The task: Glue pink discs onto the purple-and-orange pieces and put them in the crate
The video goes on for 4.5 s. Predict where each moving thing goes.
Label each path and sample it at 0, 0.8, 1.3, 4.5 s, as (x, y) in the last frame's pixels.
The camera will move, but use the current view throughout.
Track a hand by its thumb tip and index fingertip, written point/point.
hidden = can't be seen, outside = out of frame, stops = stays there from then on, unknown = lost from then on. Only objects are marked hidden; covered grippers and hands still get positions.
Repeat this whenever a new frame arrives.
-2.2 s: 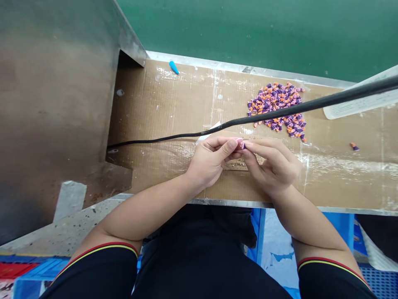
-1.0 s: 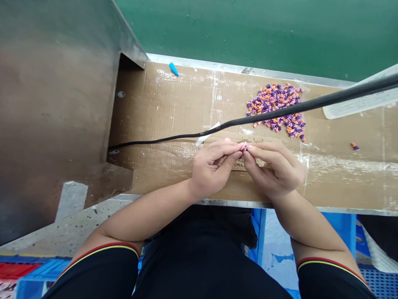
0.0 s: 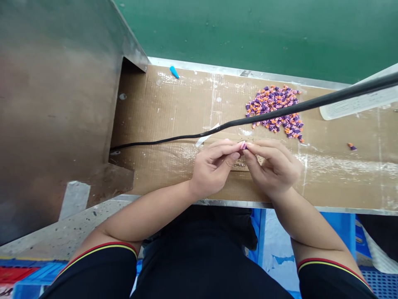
purple-and-orange piece: (245, 146) (247, 145) (260, 153) hidden
small pink disc: (243, 145) (245, 144) (261, 156) hidden
left hand: (241, 156)/(248, 147) (243, 160)/(250, 145) (239, 149)/(242, 138) unknown
right hand: (245, 149)/(244, 149) (247, 147)/(245, 145) (266, 155)/(261, 159) (382, 223)/(373, 205)

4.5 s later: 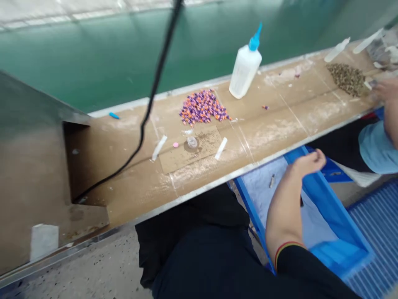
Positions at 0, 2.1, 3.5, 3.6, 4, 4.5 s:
right hand: (314, 147)/(306, 138) (183, 125)/(184, 125) (191, 134)/(189, 137) (191, 138)/(190, 141) (192, 139)/(190, 142) (190, 138)/(187, 142)

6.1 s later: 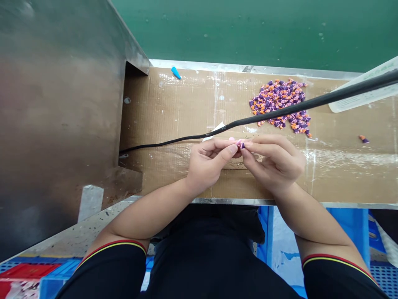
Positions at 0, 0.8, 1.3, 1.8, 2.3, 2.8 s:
purple-and-orange piece: (243, 145) (244, 148) (249, 145) (248, 145) (253, 177) (256, 187)
small pink disc: (239, 144) (242, 147) (245, 143) (246, 143) (253, 170) (258, 187)
left hand: (241, 147)/(239, 145) (240, 154)/(245, 150) (238, 158)/(257, 148) (238, 159)/(258, 147) (240, 161)/(242, 137) (245, 161)/(245, 139)
right hand: (242, 146)/(243, 150) (242, 152)/(243, 155) (246, 148)/(248, 151) (247, 148)/(248, 150) (258, 179)/(250, 182) (258, 190)/(256, 183)

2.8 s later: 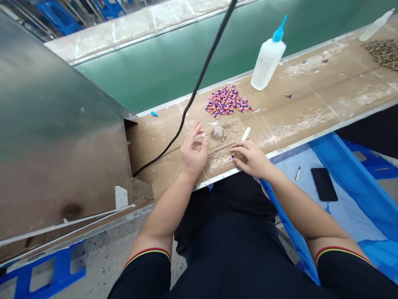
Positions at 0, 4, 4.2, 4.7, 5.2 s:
purple-and-orange piece: hidden (216, 122) (215, 121) (211, 114) (202, 127)
small pink disc: hidden hidden (161, 197) (202, 131) (194, 131)
right hand: (234, 157)/(230, 153) (218, 121)/(215, 126) (217, 119)/(216, 124) (213, 116)/(209, 117) (203, 127)/(201, 128)

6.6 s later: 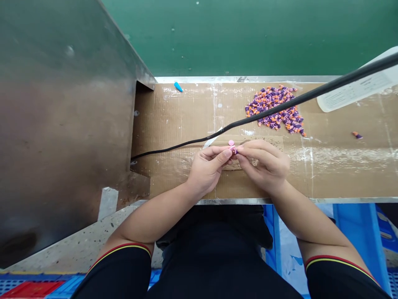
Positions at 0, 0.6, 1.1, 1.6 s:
purple-and-orange piece: (235, 151) (236, 155) (244, 153) (245, 155)
small pink disc: (233, 149) (235, 154) (243, 151) (244, 152)
left hand: (236, 151)/(233, 151) (238, 157)/(236, 154) (239, 164)/(243, 155) (238, 167)/(248, 155)
right hand: (237, 154)/(234, 153) (235, 156)/(235, 160) (241, 157)/(243, 157) (242, 157)/(245, 159)

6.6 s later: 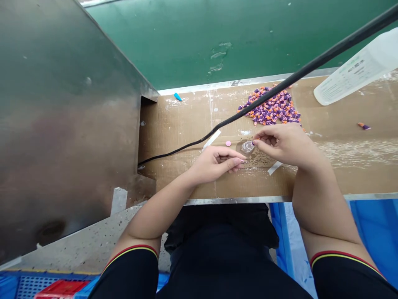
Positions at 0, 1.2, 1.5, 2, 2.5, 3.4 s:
purple-and-orange piece: (253, 142) (237, 146) (231, 146) (230, 146) (230, 148) (234, 147)
left hand: (246, 164)/(245, 162) (231, 149)/(230, 145) (225, 144)/(226, 144) (228, 146)/(227, 145) (230, 150)/(231, 147) (232, 160)/(236, 145)
right hand: (256, 142)/(255, 144) (239, 146)/(235, 147) (233, 148)/(228, 150) (232, 148)/(228, 149) (233, 152)/(228, 154) (234, 150)/(232, 151)

